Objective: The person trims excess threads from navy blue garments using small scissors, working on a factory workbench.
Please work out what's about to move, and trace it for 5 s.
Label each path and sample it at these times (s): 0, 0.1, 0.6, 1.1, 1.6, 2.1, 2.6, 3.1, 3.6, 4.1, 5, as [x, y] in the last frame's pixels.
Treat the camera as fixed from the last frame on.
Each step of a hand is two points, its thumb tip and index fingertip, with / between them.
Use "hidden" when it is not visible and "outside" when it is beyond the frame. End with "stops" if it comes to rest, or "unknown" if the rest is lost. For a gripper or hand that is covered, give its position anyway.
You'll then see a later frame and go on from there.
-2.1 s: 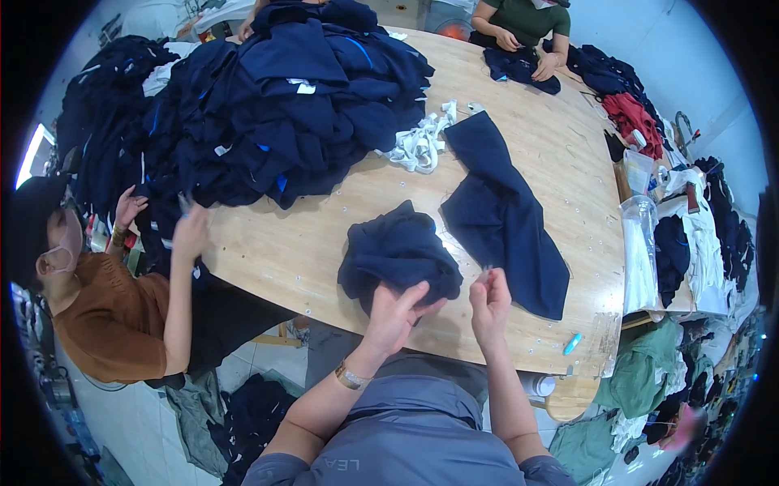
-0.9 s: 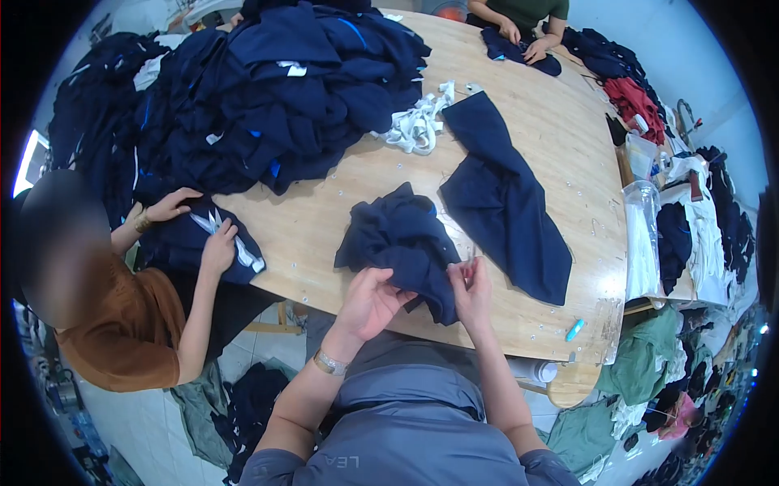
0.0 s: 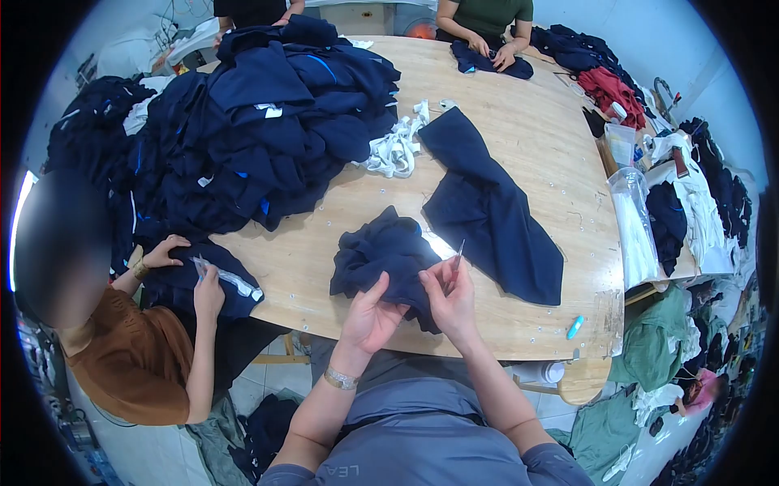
navy shorts with blue stripe: [387, 259] [387, 258] [369, 215] [379, 259] [372, 254] stops
red-handled thread snips: [458, 260] [459, 259] [546, 273] [493, 257] [456, 262] [443, 279] [429, 289] [429, 289] [426, 290] [423, 290] [430, 273]
left hand: [381, 273]/[396, 260] [377, 270]/[395, 260] [389, 234]/[394, 202] [401, 297]/[398, 284] [405, 295]/[395, 278] [399, 295]/[394, 280] [404, 302]/[401, 280] [405, 300]/[403, 281] [406, 303]/[403, 282] [408, 306]/[405, 283] [377, 278]/[373, 276]
right hand: [422, 274]/[441, 277] [423, 271]/[442, 275] [503, 260]/[520, 274] [448, 276]/[475, 272] [414, 281]/[444, 275] [424, 289]/[452, 285] [415, 302]/[445, 290] [415, 302]/[445, 291] [413, 303]/[443, 292] [415, 304]/[445, 291] [409, 289]/[427, 274]

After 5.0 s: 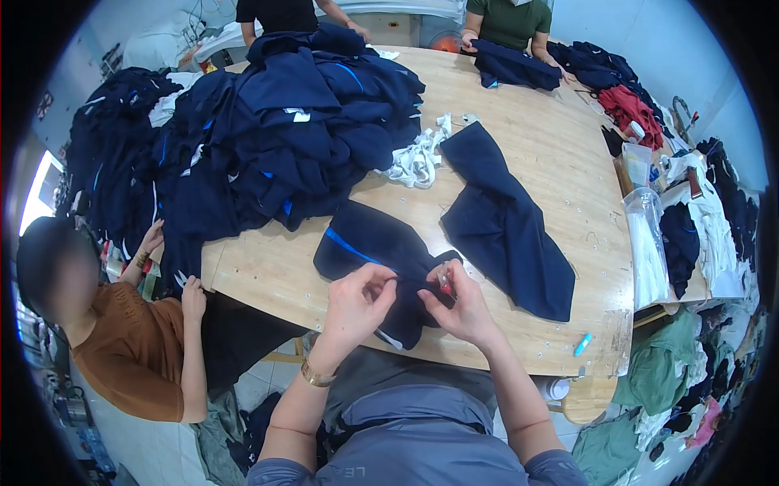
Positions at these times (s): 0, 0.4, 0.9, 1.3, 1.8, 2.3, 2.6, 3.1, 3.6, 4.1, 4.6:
navy shorts with blue stripe: [389, 262] [390, 264] [386, 270] [388, 269] [387, 268] [381, 270] [380, 269] [363, 273] stops
red-handled thread snips: [444, 281] [447, 282] [449, 284] [452, 296] [457, 298] [449, 291] [448, 287] [417, 295] [423, 284] [421, 282] [414, 280]
left hand: [393, 281]/[390, 279] [386, 284]/[389, 282] [397, 315]/[398, 308] [398, 298]/[384, 289] [410, 306]/[402, 294] [404, 309]/[398, 295] [406, 310]/[398, 296] [381, 306]/[370, 298] [363, 306]/[362, 304] [358, 305]/[360, 303] [363, 305]/[356, 296]
right hand: [423, 294]/[441, 281] [423, 292]/[443, 277] [423, 291]/[441, 279] [425, 297]/[442, 289] [429, 296]/[449, 289] [414, 296]/[437, 291] [415, 295]/[436, 287] [394, 304]/[406, 292] [394, 307]/[411, 294] [390, 306]/[409, 292] [396, 317]/[408, 288]

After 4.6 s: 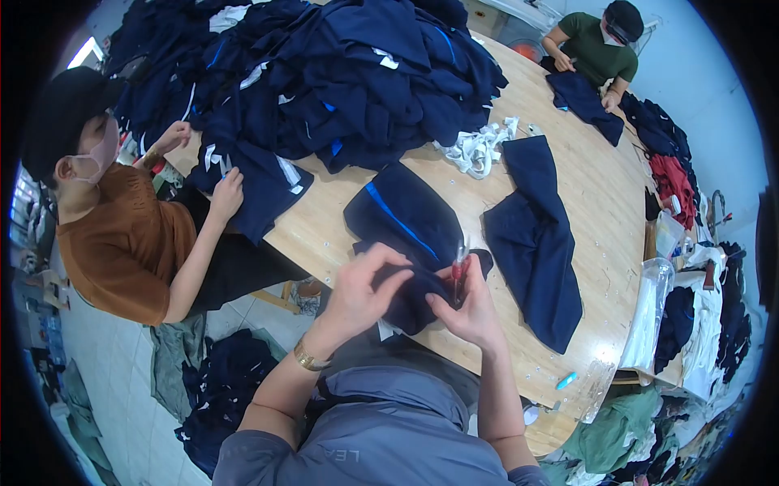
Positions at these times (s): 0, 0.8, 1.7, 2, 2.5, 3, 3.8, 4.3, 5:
red-handled thread snips: [460, 266] [484, 271] [470, 267] [489, 270] [457, 283] [464, 282] [469, 281] [478, 267] [494, 268]
left hand: [405, 275]/[401, 264] [420, 279]/[415, 274] [430, 294]/[425, 284] [433, 287]/[425, 276] [427, 287]/[425, 277] [428, 289]/[426, 272] [434, 297]/[434, 274] [439, 293]/[436, 269] [419, 269]/[432, 252]
right hand: [430, 298]/[451, 273] [459, 280]/[474, 277] [443, 275]/[440, 274] [478, 277]/[463, 285] [446, 292]/[465, 291] [451, 291]/[471, 292] [456, 293]/[478, 285] [453, 277]/[460, 271] [469, 272]/[475, 263]

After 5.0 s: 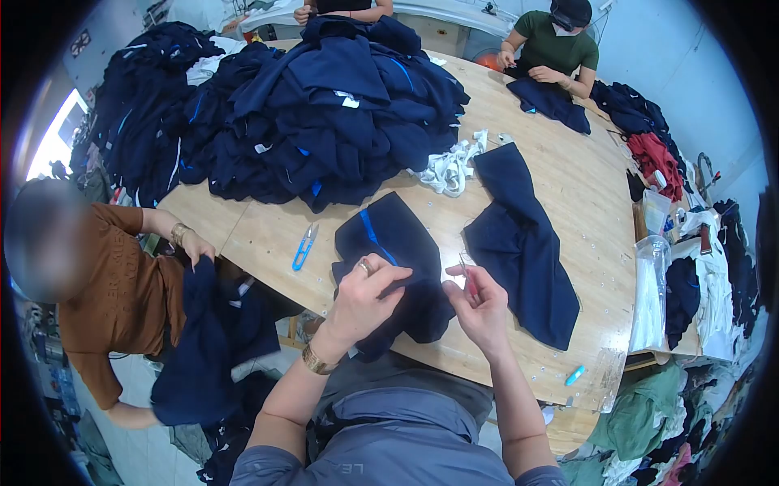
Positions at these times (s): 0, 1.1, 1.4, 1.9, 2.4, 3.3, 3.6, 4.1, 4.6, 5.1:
red-handled thread snips: [467, 278] [490, 275] [435, 297] [425, 339] [439, 316] [448, 298] [450, 292] [459, 293] [448, 302] [439, 309]
left hand: [397, 289]/[405, 272] [383, 297]/[387, 298] [389, 288]/[384, 284] [385, 285]/[402, 286] [376, 281]/[395, 278] [379, 282]/[400, 280] [379, 284]/[401, 278] [398, 294]/[407, 279] [390, 289]/[400, 275] [396, 295]/[403, 280]
right hand: [443, 285]/[449, 276] [458, 274]/[456, 273] [414, 298]/[420, 281] [426, 311]/[422, 296] [421, 303]/[421, 289] [453, 297]/[454, 297] [439, 303]/[451, 300] [433, 298]/[433, 297] [431, 310]/[453, 309] [424, 320]/[455, 315]

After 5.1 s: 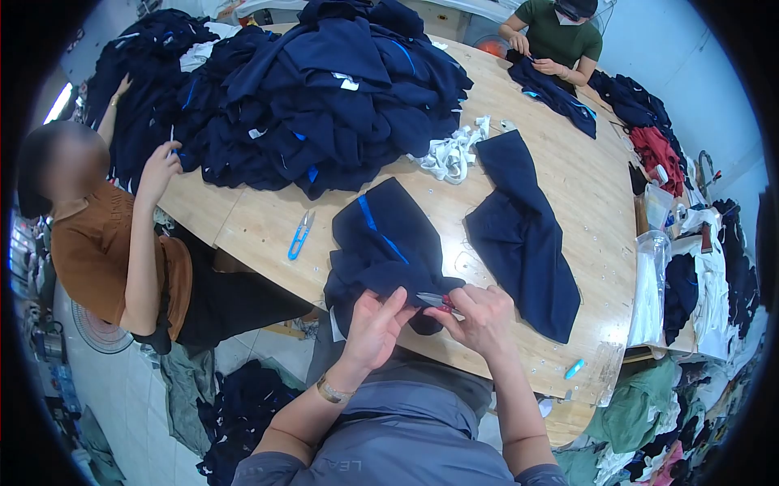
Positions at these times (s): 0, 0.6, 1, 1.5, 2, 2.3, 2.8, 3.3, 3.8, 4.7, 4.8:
navy shorts with blue stripe: [388, 258] [387, 257] [389, 254] [386, 257] [384, 262] [401, 269] [405, 268] [405, 269] [405, 267] stops
red-handled thread snips: [442, 303] [452, 289] [441, 283] [458, 277] [431, 284] [478, 278] [479, 282] [444, 289] stops
left hand: [398, 288]/[406, 273] [393, 282]/[406, 271] [355, 260]/[370, 259] [325, 249]/[345, 253] [381, 280]/[388, 271] [399, 286]/[406, 275] [421, 288]/[411, 280] stops
right hand: [427, 314]/[458, 309] [435, 299]/[458, 301] [413, 309]/[440, 282] [425, 294]/[443, 283] [422, 302]/[438, 286] [446, 284]/[464, 282] [443, 287]/[461, 285] [423, 296]/[446, 294] [422, 294]/[432, 281] [431, 300]/[451, 303] [427, 301]/[451, 302]

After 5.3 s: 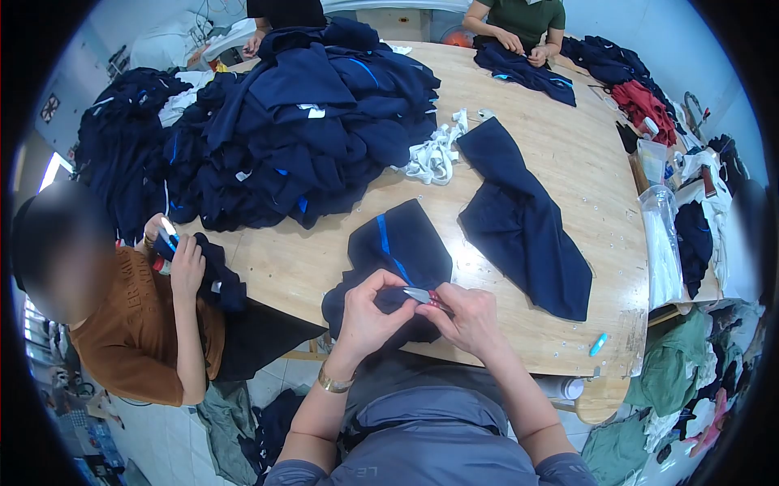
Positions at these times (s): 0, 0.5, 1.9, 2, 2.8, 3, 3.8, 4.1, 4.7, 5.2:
navy shorts with blue stripe: [393, 276] [394, 283] [380, 282] [379, 283] [372, 268] [367, 271] [410, 249] [392, 208] [484, 197] [427, 147]
red-handled thread snips: [430, 299] [459, 267] [428, 267] [422, 272] [442, 226] [414, 240] [445, 229] [466, 221] [563, 129] [598, 124]
left hand: [413, 300]/[404, 288] [389, 282]/[384, 271] [392, 285]/[386, 267] [392, 285]/[386, 267] [341, 245]/[336, 241] [348, 252]/[332, 235] [390, 211]/[384, 194] [370, 154]/[347, 119] [416, 261]/[432, 212] [279, 90]/[262, 99]
right hand: [419, 310]/[443, 306] [434, 282]/[447, 264] [415, 278]/[440, 276] [409, 284]/[438, 279] [415, 246]/[431, 244] [390, 260]/[406, 252] [468, 223]/[476, 216] [474, 254]/[462, 252] [551, 126]/[558, 120] [583, 132]/[595, 122]

